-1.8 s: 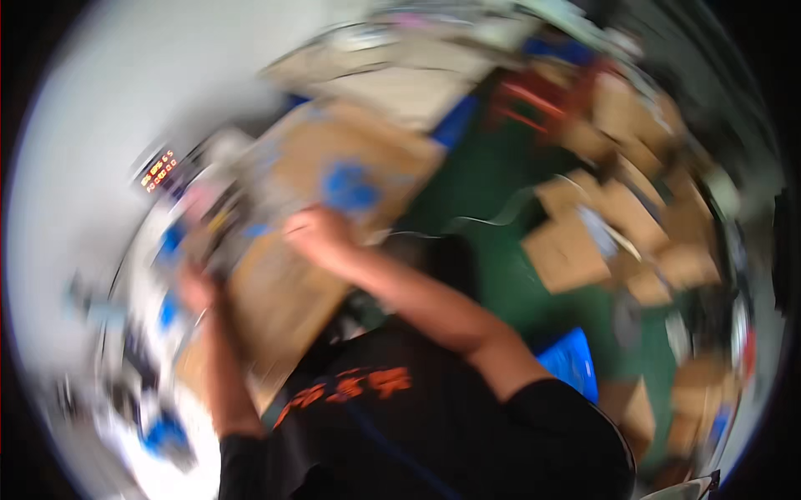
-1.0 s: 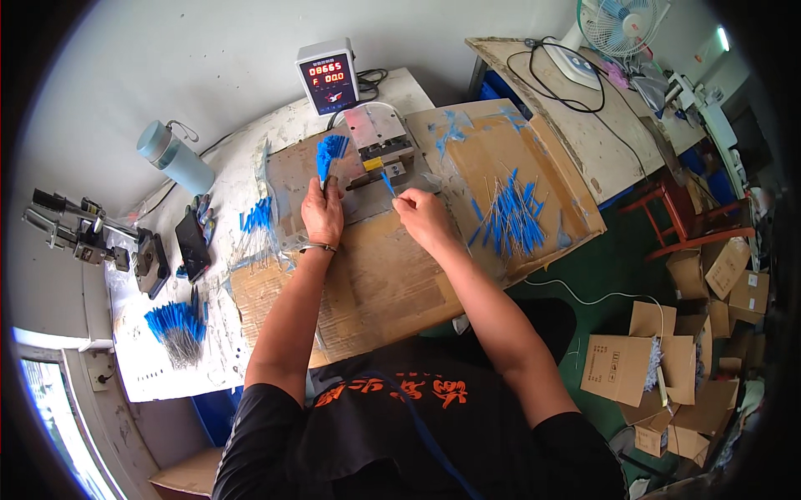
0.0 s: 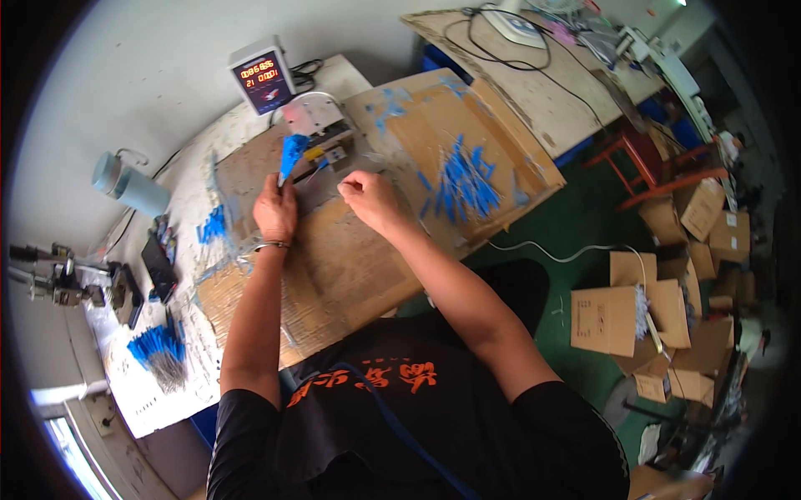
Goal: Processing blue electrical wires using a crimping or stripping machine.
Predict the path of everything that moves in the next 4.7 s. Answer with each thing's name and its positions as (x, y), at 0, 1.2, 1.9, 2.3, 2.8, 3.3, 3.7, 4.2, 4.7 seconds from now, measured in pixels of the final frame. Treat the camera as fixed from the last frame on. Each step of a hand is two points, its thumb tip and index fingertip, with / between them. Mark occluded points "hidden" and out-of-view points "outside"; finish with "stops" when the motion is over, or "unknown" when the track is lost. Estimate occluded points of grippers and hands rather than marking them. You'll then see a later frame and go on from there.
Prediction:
bundle of blue-tipped wires: (290, 160) (282, 156) (266, 158) (271, 158) (274, 157) (275, 158) (273, 159) (264, 160) (265, 160)
right hand: (348, 187)/(350, 188) (455, 177)/(450, 175) (358, 195)/(359, 191) (351, 191)/(354, 188) (349, 190)/(352, 190) (348, 192)/(351, 189) (345, 191)/(348, 188) (338, 191)/(343, 189) (337, 191)/(342, 188)

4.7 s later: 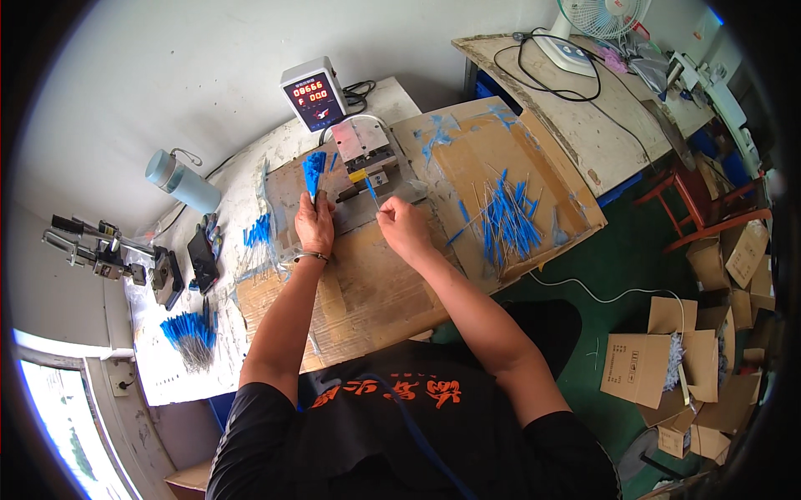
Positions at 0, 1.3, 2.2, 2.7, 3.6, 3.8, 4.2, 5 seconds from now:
bundle of blue-tipped wires: (313, 176) (353, 184) (320, 172) (324, 175) (342, 182) (342, 183) (342, 185) (325, 174)
blue-tipped wire: hidden hidden hidden hidden hidden hidden (407, 207) (422, 175)
left hand: (323, 192)/(321, 204) (342, 201)/(337, 196) (326, 192)/(325, 199) (329, 195)/(327, 201) (337, 203)/(330, 192) (333, 202)/(328, 194) (334, 205)/(327, 196) (330, 195)/(326, 201)
right hand: (380, 213)/(385, 211) (472, 215)/(477, 214) (381, 201)/(386, 202) (379, 196)/(384, 198) (458, 217)/(459, 213) (454, 216)/(454, 214) (412, 217)/(416, 213) (423, 170)/(421, 174)

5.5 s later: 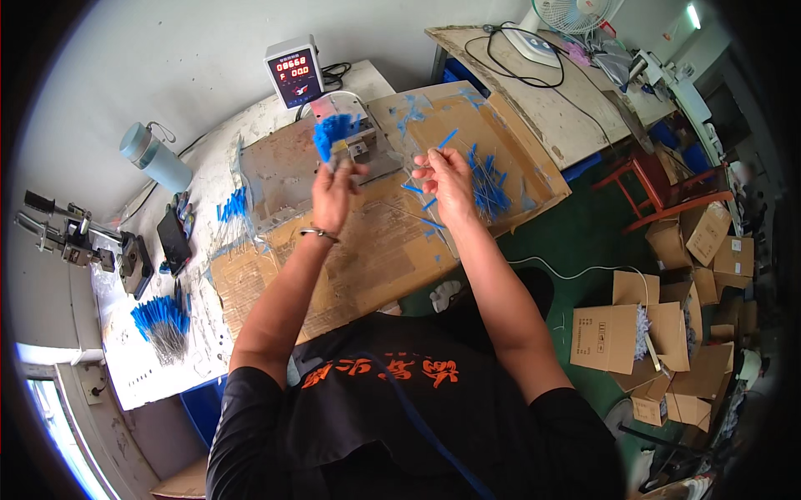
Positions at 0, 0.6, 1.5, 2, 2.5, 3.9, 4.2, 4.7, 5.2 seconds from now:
bundle of blue-tipped wires: (334, 142) (359, 145) (292, 148) (311, 152) (326, 154) (304, 149) (313, 152) (331, 157) (308, 151)
blue-tipped wire: (437, 150) (427, 157) (354, 166) (349, 163) hidden hidden hidden hidden hidden
blue-tipped wire: hidden hidden hidden hidden (408, 194) (354, 165) (348, 158) hidden hidden
left hand: (345, 161)/(350, 162) (368, 167)/(370, 165) (301, 166)/(299, 176) (311, 170)/(306, 174) (318, 175)/(311, 170) (308, 169)/(304, 174) (312, 170)/(307, 172) (319, 176)/(312, 171) (312, 172)/(307, 172)
right hand: (432, 150)/(431, 153) (427, 163)/(423, 164) (355, 173)/(358, 178) (355, 172)/(359, 179) (417, 193)/(419, 191) (356, 170)/(359, 174) (360, 167)/(364, 171) (403, 214)/(407, 211) (376, 207)/(376, 208)

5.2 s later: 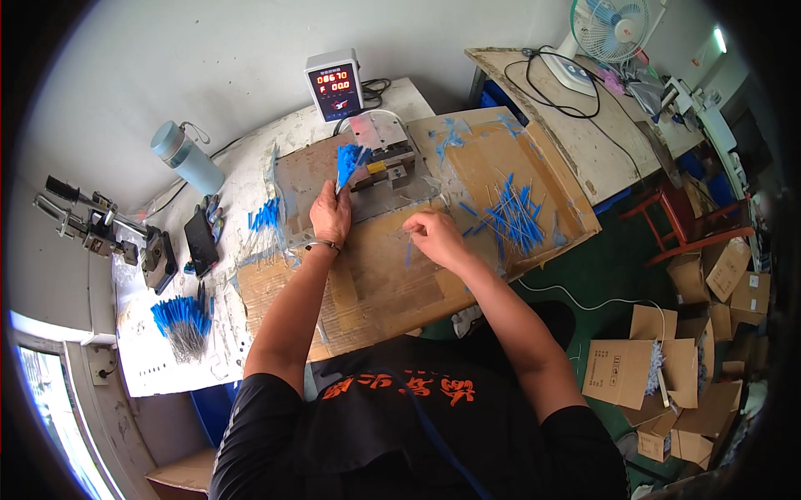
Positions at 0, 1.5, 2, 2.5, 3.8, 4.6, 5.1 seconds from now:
bundle of blue-tipped wires: (345, 167) (358, 170) (369, 178) (339, 166) (364, 175) (341, 164) (345, 166)
right hand: (410, 231)/(410, 232) (478, 209)/(478, 207) (503, 211)/(506, 206) (398, 202)/(401, 204) (493, 227)/(496, 227) (398, 209)/(400, 211) (397, 207)/(399, 209)

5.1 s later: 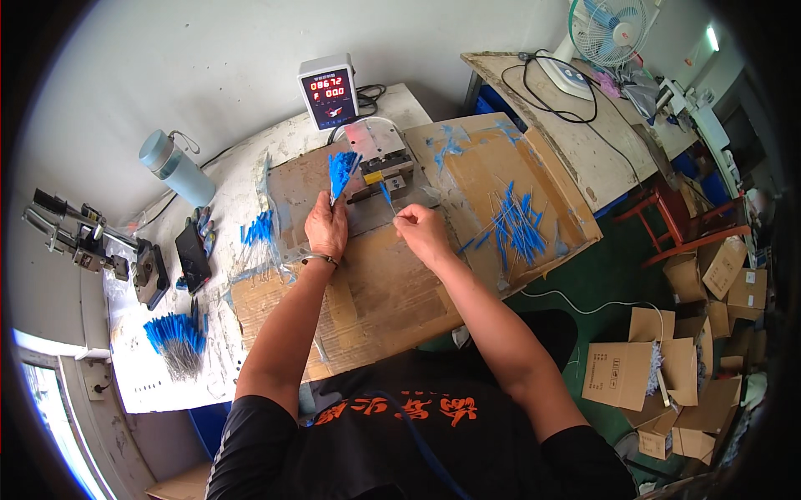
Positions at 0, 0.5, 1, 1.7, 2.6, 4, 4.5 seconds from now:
bundle of blue-tipped wires: (340, 176) (343, 176) (346, 177) (363, 184) (336, 175) (346, 178) (362, 185)
right hand: (395, 218)/(397, 220) (396, 218)/(398, 220) (394, 218)/(396, 220) (507, 217)/(504, 214) (489, 221)/(490, 221) (410, 208)/(411, 210) (496, 214)/(495, 214)

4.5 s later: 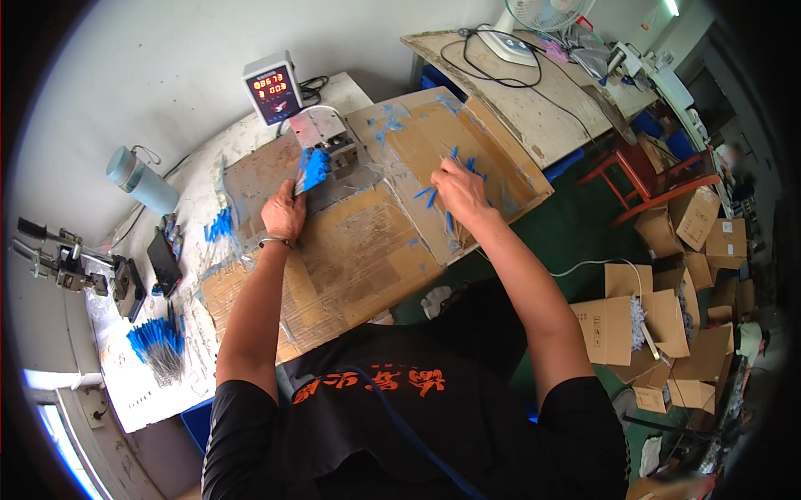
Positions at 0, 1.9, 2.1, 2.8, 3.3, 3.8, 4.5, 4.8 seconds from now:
bundle of blue-tipped wires: (310, 171) (307, 170) (312, 171) (293, 167) (294, 166) (277, 164) (282, 163) (291, 166)
blue-tipped wire: hidden hidden hidden (443, 180) (398, 200) (341, 185) (334, 177) (335, 174)
left hand: (302, 191)/(296, 186) (298, 191)/(293, 189) (300, 190)/(295, 188) (294, 184)/(290, 191) (295, 184)/(289, 192) (285, 182)/(284, 189) (289, 185)/(285, 192) (292, 185)/(288, 192)
right hand: (441, 181)/(440, 181) (440, 185)/(440, 184) (454, 188)/(455, 183) (449, 185)/(453, 183) (401, 204)/(396, 201) (345, 192)/(350, 187) (337, 183)/(344, 181) (335, 181)/(346, 178)

